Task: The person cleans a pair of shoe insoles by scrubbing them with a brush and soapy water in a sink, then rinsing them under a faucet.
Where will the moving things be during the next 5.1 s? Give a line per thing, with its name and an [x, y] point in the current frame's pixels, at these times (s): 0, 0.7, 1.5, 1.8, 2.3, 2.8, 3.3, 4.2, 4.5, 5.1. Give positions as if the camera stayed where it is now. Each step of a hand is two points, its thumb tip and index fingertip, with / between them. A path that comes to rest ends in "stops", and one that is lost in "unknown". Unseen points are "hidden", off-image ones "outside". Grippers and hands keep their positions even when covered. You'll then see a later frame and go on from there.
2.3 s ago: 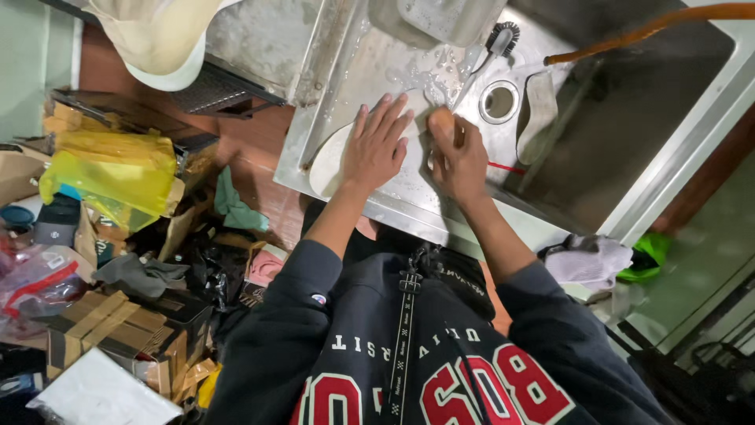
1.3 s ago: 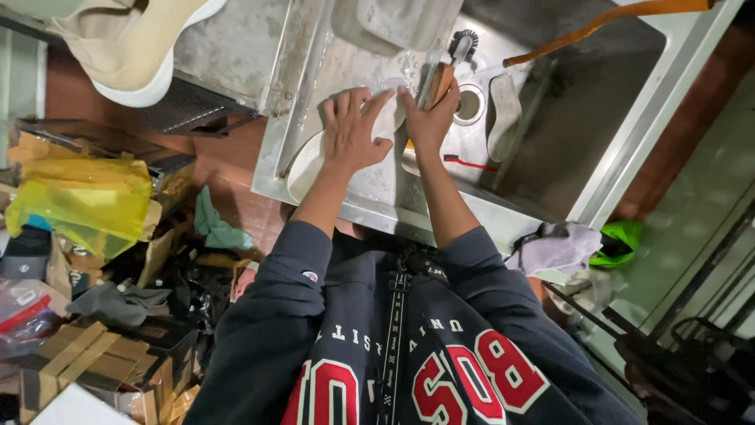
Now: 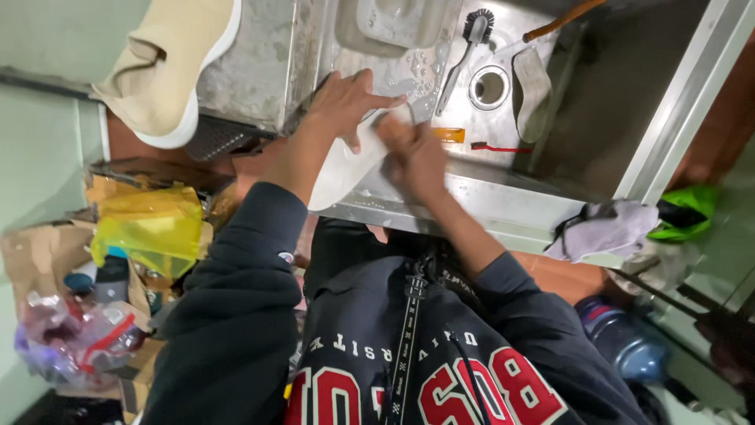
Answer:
white insole: [354, 156] [348, 161] [352, 156] [352, 157] [365, 149] [358, 150] [357, 154] [394, 152] stops
wooden scrub brush: [392, 130] [373, 139] [361, 170] [378, 167] [489, 129] [433, 106] [442, 108] stops
black toothbrush: hidden hidden hidden hidden hidden [414, 99] [420, 92] [443, 163] [441, 163] [466, 152]
left hand: [355, 150]/[403, 99] [351, 153]/[404, 100] [353, 154]/[405, 101] [350, 155]/[403, 101] [364, 153]/[377, 86] [365, 179]/[358, 147] [364, 180]/[361, 150] [393, 176]/[404, 150] stops
right hand: [390, 155]/[380, 123] [375, 162]/[370, 129] [367, 189]/[358, 164] [380, 182]/[372, 154] [475, 147]/[495, 118] [421, 126]/[429, 113] [418, 88]/[424, 95] [447, 162]/[441, 153] [433, 164]/[428, 159] [449, 138]/[452, 142]

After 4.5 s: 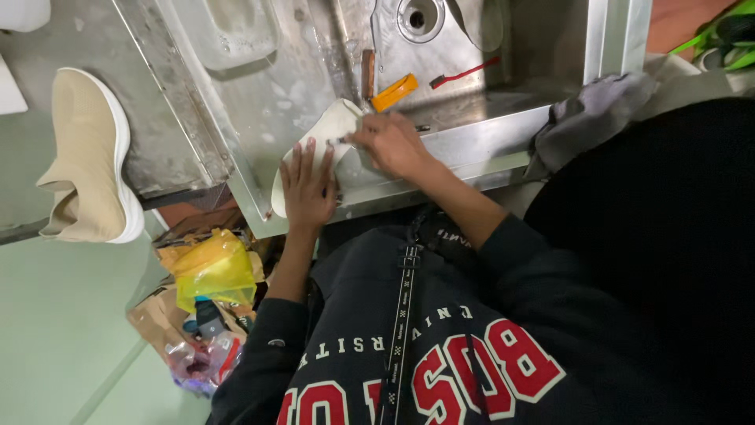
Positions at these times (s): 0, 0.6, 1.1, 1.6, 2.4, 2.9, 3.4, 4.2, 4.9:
white insole: [319, 148] [319, 147] [321, 148] [316, 149] [318, 155] [314, 159] [309, 160] stops
black toothbrush: [375, 135] [386, 116] [387, 115] [358, 143] [376, 117] [366, 135] [353, 125] [366, 147] [358, 133]
left hand: [332, 177]/[333, 148] [332, 174]/[333, 146] [333, 173]/[332, 147] [331, 174]/[332, 150] [332, 174]/[333, 149] [334, 171]/[326, 149] [339, 155]/[324, 129] [335, 152]/[316, 129] [333, 150]/[315, 127]
right hand: [358, 145]/[352, 142] [351, 117]/[359, 118] [358, 122]/[358, 113] [340, 156]/[338, 152] [364, 132]/[363, 128] [360, 148]/[358, 143] [367, 151]/[341, 121] [383, 187]/[358, 141] [372, 173]/[354, 131]

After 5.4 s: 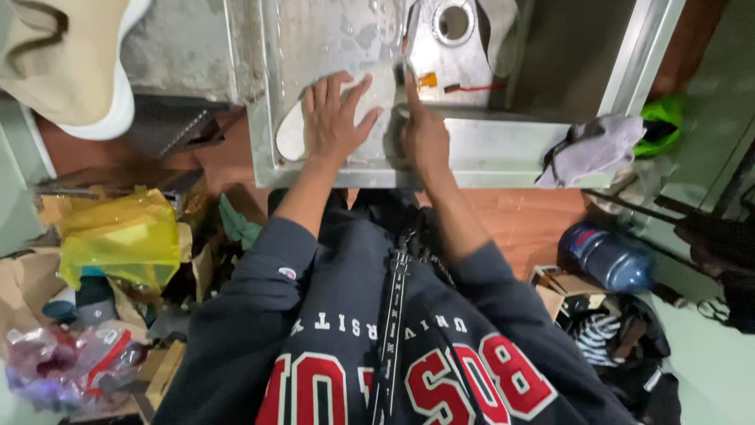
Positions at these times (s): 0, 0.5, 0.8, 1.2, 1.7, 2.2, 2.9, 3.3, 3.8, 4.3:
white insole: [342, 112] [346, 103] [345, 103] [350, 102] [348, 98] [347, 98] [350, 95] [344, 100] [343, 96] [342, 91]
black toothbrush: [403, 85] [400, 90] [393, 80] [406, 84] [372, 121] [382, 113] [361, 124] [383, 96] [355, 112] [354, 103]
left hand: [379, 108]/[368, 78] [378, 101]/[368, 71] [376, 107]/[366, 76] [342, 111]/[342, 71] [327, 145]/[322, 109] [325, 145]/[321, 108] [326, 147]/[320, 105] [327, 148]/[302, 81] [326, 145]/[301, 78] [327, 146]/[296, 75]
right hand: [413, 125]/[409, 73] [412, 140]/[405, 87] [399, 119]/[392, 78] [415, 102]/[418, 92] [371, 117]/[380, 125] [381, 119]/[388, 125] [350, 126]/[362, 130] [376, 103]/[377, 108] [336, 127]/[341, 127] [334, 109]/[341, 113]

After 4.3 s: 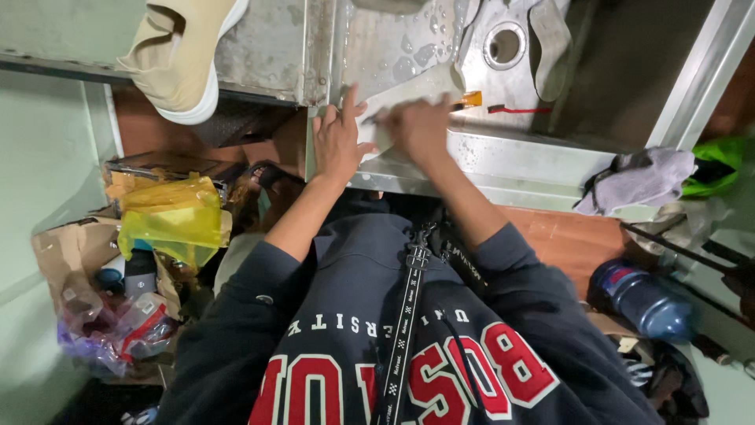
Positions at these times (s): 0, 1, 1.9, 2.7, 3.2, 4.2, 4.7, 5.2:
black toothbrush: [403, 114] [451, 79] [447, 99] [395, 122] [392, 116] [393, 119] [403, 126] [415, 129]
left hand: [374, 151]/[356, 84] [375, 152]/[357, 109] [377, 150]/[386, 119] [373, 165]/[376, 147] [359, 165]/[365, 151] [363, 164]/[372, 157] [366, 160]/[375, 155] [368, 161]/[378, 150]
right hand: [384, 118]/[390, 122] [446, 76]/[449, 84] [424, 100]/[425, 105] [384, 122]/[393, 127] [372, 116]/[392, 127] [377, 125]/[377, 130] [390, 131]/[400, 133] [403, 140]/[409, 143]

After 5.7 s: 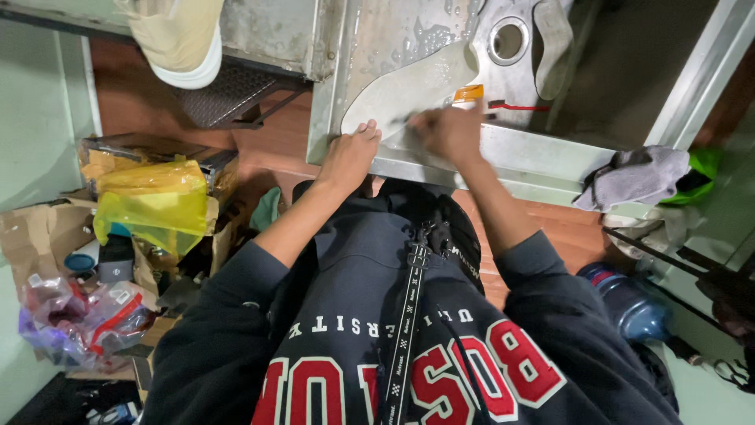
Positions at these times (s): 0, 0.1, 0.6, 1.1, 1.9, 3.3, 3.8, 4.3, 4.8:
white insole: [408, 89] [407, 87] [406, 86] [406, 86] [404, 87] [399, 69] stops
black toothbrush: [431, 118] [439, 109] [443, 113] [433, 116] [501, 32] [418, 83] [409, 45] [399, 19] [406, 15]
left hand: [366, 147]/[379, 133] [366, 145]/[379, 133] [369, 144]/[379, 134] [366, 146]/[377, 139] [381, 139]/[390, 128] [410, 146]/[414, 102] [409, 146]/[398, 66] stops
right hand: [414, 120]/[420, 127] [435, 106]/[441, 116] [422, 111]/[432, 127] [409, 111]/[419, 129] [474, 56]/[495, 41] [433, 108]/[416, 85] [433, 72]/[411, 40] [417, 59]/[399, 14] [428, 53]/[406, 9]

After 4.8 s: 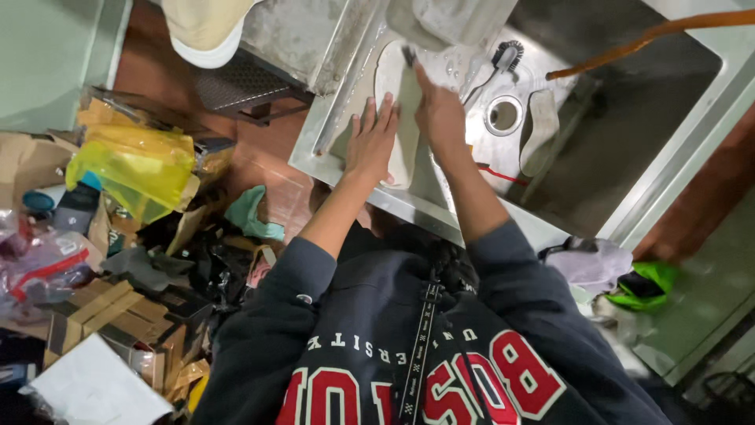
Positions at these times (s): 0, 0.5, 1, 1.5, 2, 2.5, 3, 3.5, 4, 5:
white insole: [399, 112] [400, 108] [402, 108] [413, 124] [418, 141] [411, 135] [411, 137] [408, 140] [399, 137] [394, 139]
black toothbrush: [414, 65] [428, 115] [433, 156] [474, 153] [482, 139] [467, 130] [470, 117] [465, 117] [438, 126] [444, 120]
left hand: [390, 180]/[395, 106] [386, 182]/[396, 101] [377, 166]/[401, 103] [402, 163]/[415, 138] [400, 170]/[409, 162] [396, 162]/[407, 142] [395, 159]/[408, 139] [393, 162]/[400, 150] [387, 177]/[392, 156] [385, 179]/[392, 158]
right hand: [426, 103]/[416, 60] [436, 145]/[426, 114] [440, 170]/[432, 154] [483, 160]/[474, 163] [479, 140]/[483, 141] [457, 125]/[460, 129] [459, 104]/[470, 117] [456, 110]/[465, 114] [428, 122]/[437, 124] [433, 122]/[436, 130]

